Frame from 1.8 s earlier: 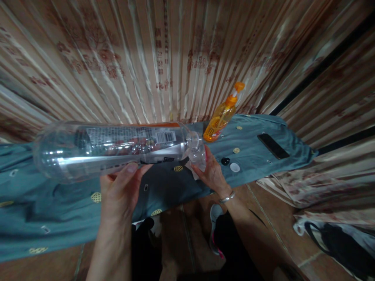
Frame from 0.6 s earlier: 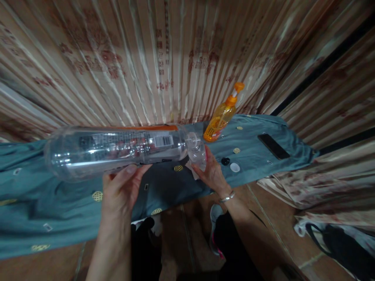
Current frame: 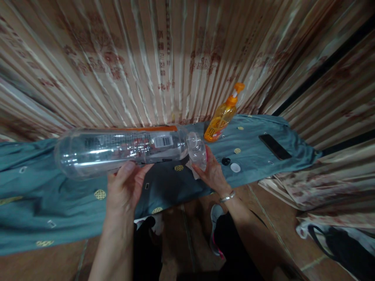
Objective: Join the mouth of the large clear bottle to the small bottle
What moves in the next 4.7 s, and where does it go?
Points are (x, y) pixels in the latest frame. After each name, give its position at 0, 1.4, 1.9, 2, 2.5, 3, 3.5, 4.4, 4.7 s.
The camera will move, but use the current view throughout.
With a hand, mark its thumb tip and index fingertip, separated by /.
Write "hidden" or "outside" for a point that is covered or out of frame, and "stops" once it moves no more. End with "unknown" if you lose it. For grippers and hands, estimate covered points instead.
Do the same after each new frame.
left hand: (142, 158)/(129, 151) (141, 160)/(128, 162) (139, 159)/(128, 164) (140, 158)/(130, 164) (140, 159)/(132, 158) (139, 160)/(127, 166) (139, 161)/(126, 167) (130, 157)/(124, 159) (131, 160)/(122, 163)

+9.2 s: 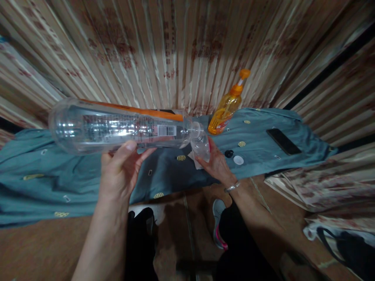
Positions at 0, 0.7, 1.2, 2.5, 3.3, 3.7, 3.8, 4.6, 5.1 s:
large clear bottle with orange and silver label: (124, 127) (124, 128) (123, 127) (124, 128) (127, 127) (129, 128) (128, 128) (132, 125) (134, 124)
left hand: (143, 139)/(126, 134) (144, 139)/(126, 134) (144, 140)/(127, 134) (143, 140)/(130, 141) (142, 141)/(130, 142) (140, 140)/(127, 141) (139, 141)/(126, 140) (141, 138)/(128, 137) (143, 138)/(131, 140)

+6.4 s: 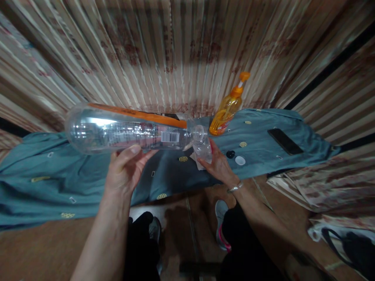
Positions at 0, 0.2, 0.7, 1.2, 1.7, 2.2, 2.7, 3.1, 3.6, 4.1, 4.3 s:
left hand: (145, 144)/(131, 145) (146, 144)/(132, 144) (146, 144)/(132, 137) (146, 143)/(133, 130) (147, 144)/(133, 140) (146, 145)/(132, 132) (147, 145)/(132, 141) (147, 145)/(133, 139) (148, 145)/(134, 147) (148, 144)/(132, 151) (148, 144)/(131, 151)

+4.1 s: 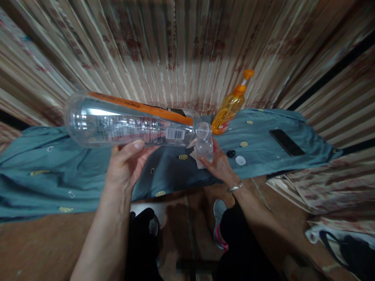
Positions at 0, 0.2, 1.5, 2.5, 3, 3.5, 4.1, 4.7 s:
left hand: (150, 140)/(134, 146) (150, 139)/(133, 146) (151, 140)/(134, 143) (150, 140)/(132, 146) (150, 140)/(134, 143) (151, 141)/(133, 144) (152, 140)/(133, 142) (153, 141)/(132, 139)

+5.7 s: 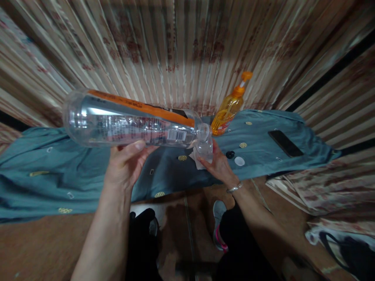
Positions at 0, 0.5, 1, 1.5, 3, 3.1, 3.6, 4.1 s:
left hand: (152, 140)/(132, 142) (152, 142)/(134, 118) (151, 145)/(132, 144) (149, 147)/(129, 140) (147, 144)/(130, 133) (147, 143)/(132, 133) (149, 143)/(130, 134) (149, 141)/(132, 132)

